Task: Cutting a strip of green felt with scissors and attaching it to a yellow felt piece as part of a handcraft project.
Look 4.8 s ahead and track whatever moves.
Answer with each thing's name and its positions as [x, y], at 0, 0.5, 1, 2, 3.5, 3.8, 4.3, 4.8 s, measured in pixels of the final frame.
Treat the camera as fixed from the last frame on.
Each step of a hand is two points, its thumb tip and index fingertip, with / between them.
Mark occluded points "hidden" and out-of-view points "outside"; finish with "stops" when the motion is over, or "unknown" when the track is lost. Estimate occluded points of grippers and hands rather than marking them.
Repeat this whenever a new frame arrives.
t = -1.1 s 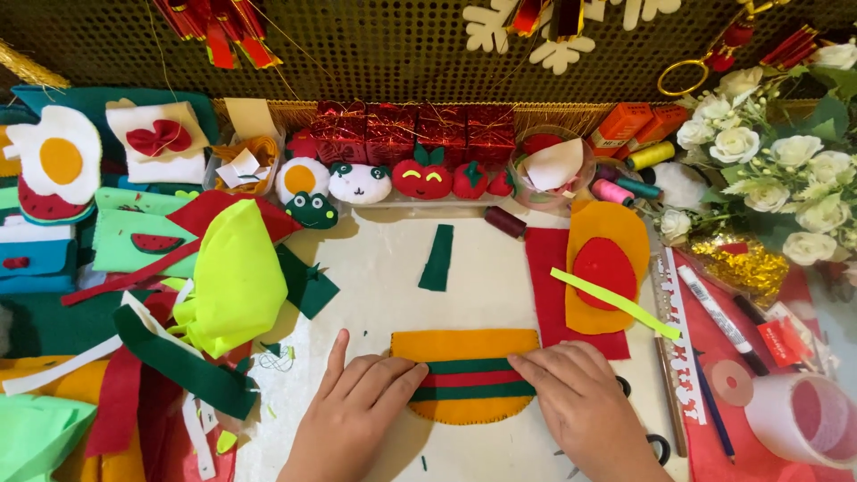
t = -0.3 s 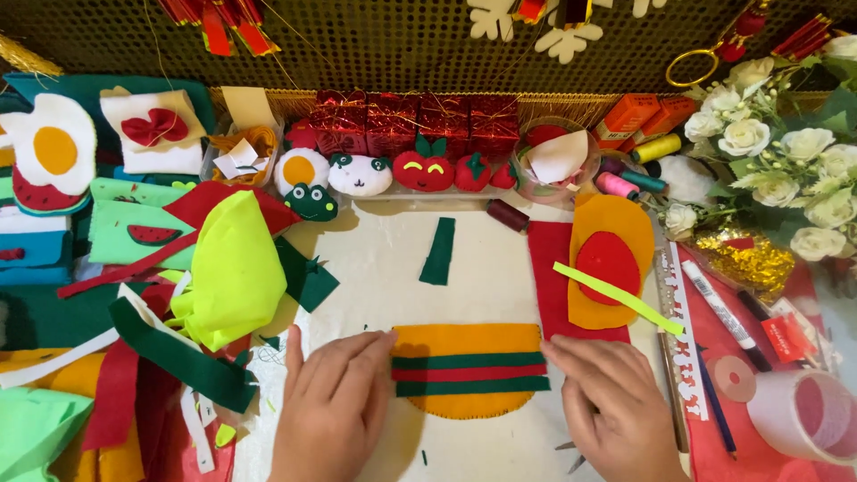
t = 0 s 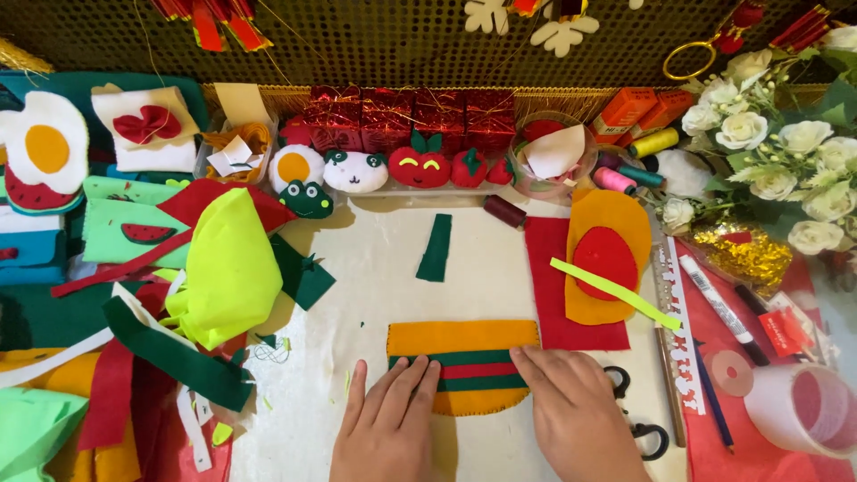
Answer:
left hand: [431, 406]/[436, 366] [402, 387]/[416, 346] [401, 391]/[392, 329] [490, 442]/[447, 352] stops
right hand: [533, 392]/[515, 353] [554, 379]/[540, 334] [548, 384]/[554, 325] [485, 438]/[488, 350] [480, 444]/[488, 352] stops

